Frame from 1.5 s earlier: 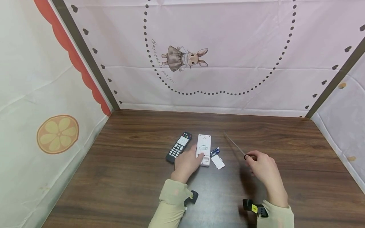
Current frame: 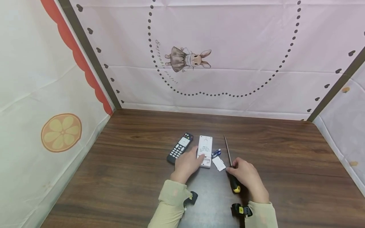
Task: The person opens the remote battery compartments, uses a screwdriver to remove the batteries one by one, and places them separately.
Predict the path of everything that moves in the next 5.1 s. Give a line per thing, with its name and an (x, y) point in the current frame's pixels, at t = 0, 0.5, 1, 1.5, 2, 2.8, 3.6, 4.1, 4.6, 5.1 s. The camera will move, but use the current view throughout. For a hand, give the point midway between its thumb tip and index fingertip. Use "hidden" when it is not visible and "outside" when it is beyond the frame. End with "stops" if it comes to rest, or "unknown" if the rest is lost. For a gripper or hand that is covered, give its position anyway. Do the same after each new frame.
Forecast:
black remote control: (180, 149) (180, 149) (180, 148) (179, 148) (176, 149) (181, 144) (184, 142) (186, 143) stops
left hand: (193, 150) (190, 148) (183, 141) (177, 142) (171, 147) (175, 142) (181, 140) (183, 141) (185, 142) (186, 144)
right hand: (222, 167) (221, 166) (221, 164) (222, 163) (222, 163) (223, 162) (223, 162) (224, 162) (225, 160) (225, 157)

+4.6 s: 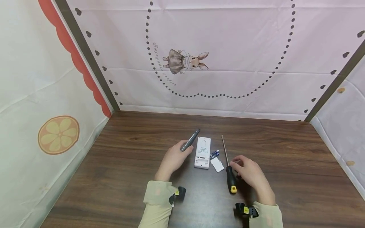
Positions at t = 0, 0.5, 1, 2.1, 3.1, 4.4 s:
black remote control: (186, 145) (187, 143) (188, 143) (206, 147) (207, 149) (206, 145)
left hand: (183, 143) (184, 145) (184, 148) (199, 146) (203, 151) (200, 152)
right hand: (224, 161) (223, 158) (221, 156) (201, 157) stops

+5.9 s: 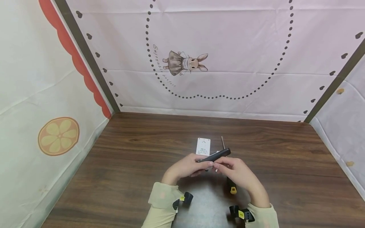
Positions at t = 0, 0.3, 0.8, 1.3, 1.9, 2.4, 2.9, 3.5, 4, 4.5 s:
black remote control: (212, 158) (208, 150) (210, 150) (210, 149) (210, 149) (211, 152) (211, 152) (208, 148) (204, 146) (203, 146)
black battery cover: hidden hidden hidden hidden (208, 164) (213, 164) (213, 162) (211, 155) (217, 152) (219, 152)
left hand: (202, 166) (200, 158) (202, 157) (204, 154) (204, 152) (204, 155) (203, 155) (201, 151) (197, 146) (197, 147)
right hand: (206, 164) (203, 160) (203, 159) (205, 160) (205, 157) (207, 155) (206, 155) (203, 153) (209, 150) (211, 148)

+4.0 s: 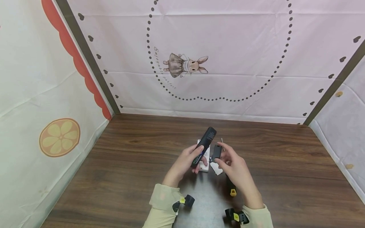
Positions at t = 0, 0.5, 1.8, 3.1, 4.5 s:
black battery cover: (217, 153) (219, 153) (228, 160) (227, 167) (230, 171)
right hand: (209, 151) (211, 150) (219, 155) (219, 161) (220, 162)

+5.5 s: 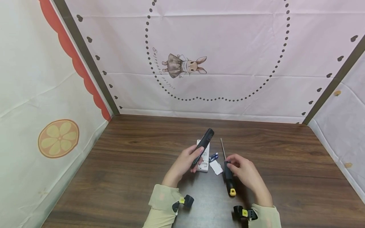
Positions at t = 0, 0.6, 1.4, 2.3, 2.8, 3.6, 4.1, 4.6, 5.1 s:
black and yellow screwdriver: (227, 167) (227, 167) (227, 167) (227, 167) (227, 167) (227, 167) (226, 167) (228, 168) (232, 160)
black remote control: (202, 148) (202, 148) (203, 148) (200, 147) (200, 147) (199, 147) (192, 144) (193, 143) (187, 141)
black battery cover: (229, 170) (228, 172) (230, 170) (238, 172) (239, 172) (236, 174) stops
left hand: (196, 150) (196, 151) (196, 151) (194, 146) (194, 148) (193, 147) (187, 144) (187, 142) (183, 139)
right hand: (219, 163) (220, 164) (221, 163) (229, 164) (230, 164) (227, 160) (218, 170) (220, 170) (226, 162)

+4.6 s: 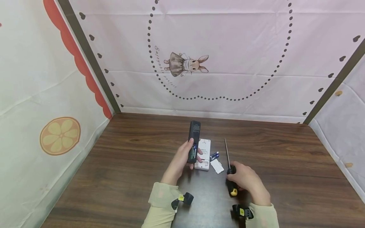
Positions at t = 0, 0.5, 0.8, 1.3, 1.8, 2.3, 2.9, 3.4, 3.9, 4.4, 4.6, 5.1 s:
black and yellow screwdriver: (229, 167) (233, 159) (232, 157) (223, 166) (218, 169) (219, 169) (219, 169) (217, 170) (216, 170) (217, 170) (217, 170) (210, 169)
black remote control: (194, 142) (188, 140) (182, 138) (173, 135) (172, 133) (177, 134) (175, 133) (173, 131) (174, 132) (175, 131) (175, 131) (166, 132)
left hand: (188, 141) (184, 138) (179, 136) (172, 134) (174, 135) (178, 136) (177, 136) (175, 135) (176, 135) (177, 135) (175, 135) (167, 134)
right hand: (221, 168) (227, 161) (223, 159) (213, 167) (207, 169) (210, 170) (211, 170) (208, 169) (208, 170) (209, 169) (208, 169) (200, 167)

